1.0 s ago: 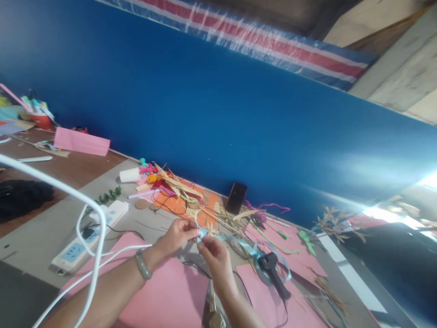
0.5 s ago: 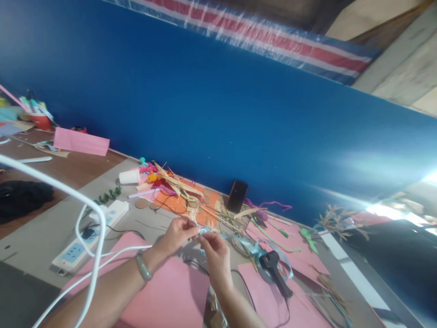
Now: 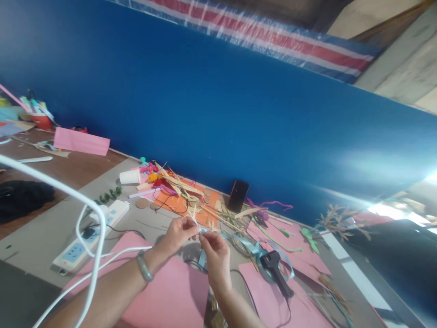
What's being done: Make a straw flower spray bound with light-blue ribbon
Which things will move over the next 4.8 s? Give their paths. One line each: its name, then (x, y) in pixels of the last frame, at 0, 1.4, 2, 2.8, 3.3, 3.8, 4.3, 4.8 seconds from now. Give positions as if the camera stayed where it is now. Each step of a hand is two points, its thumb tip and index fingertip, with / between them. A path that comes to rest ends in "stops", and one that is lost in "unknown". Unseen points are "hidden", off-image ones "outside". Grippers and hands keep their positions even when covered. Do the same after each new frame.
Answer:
straw flower sprig: (197, 226) (204, 225) (207, 223) (209, 223) stops
left hand: (201, 228)/(195, 230) (206, 236)/(199, 237) (203, 229)/(201, 234) (206, 238)/(200, 233) (201, 231)/(204, 234) (206, 237)/(201, 243) (206, 238)/(199, 243) (202, 222)/(196, 239)
right hand: (201, 235)/(203, 235) (203, 231)/(203, 232) (204, 226)/(207, 231) (207, 225)/(209, 230) (209, 224)/(211, 230) (208, 227)/(211, 230) stops

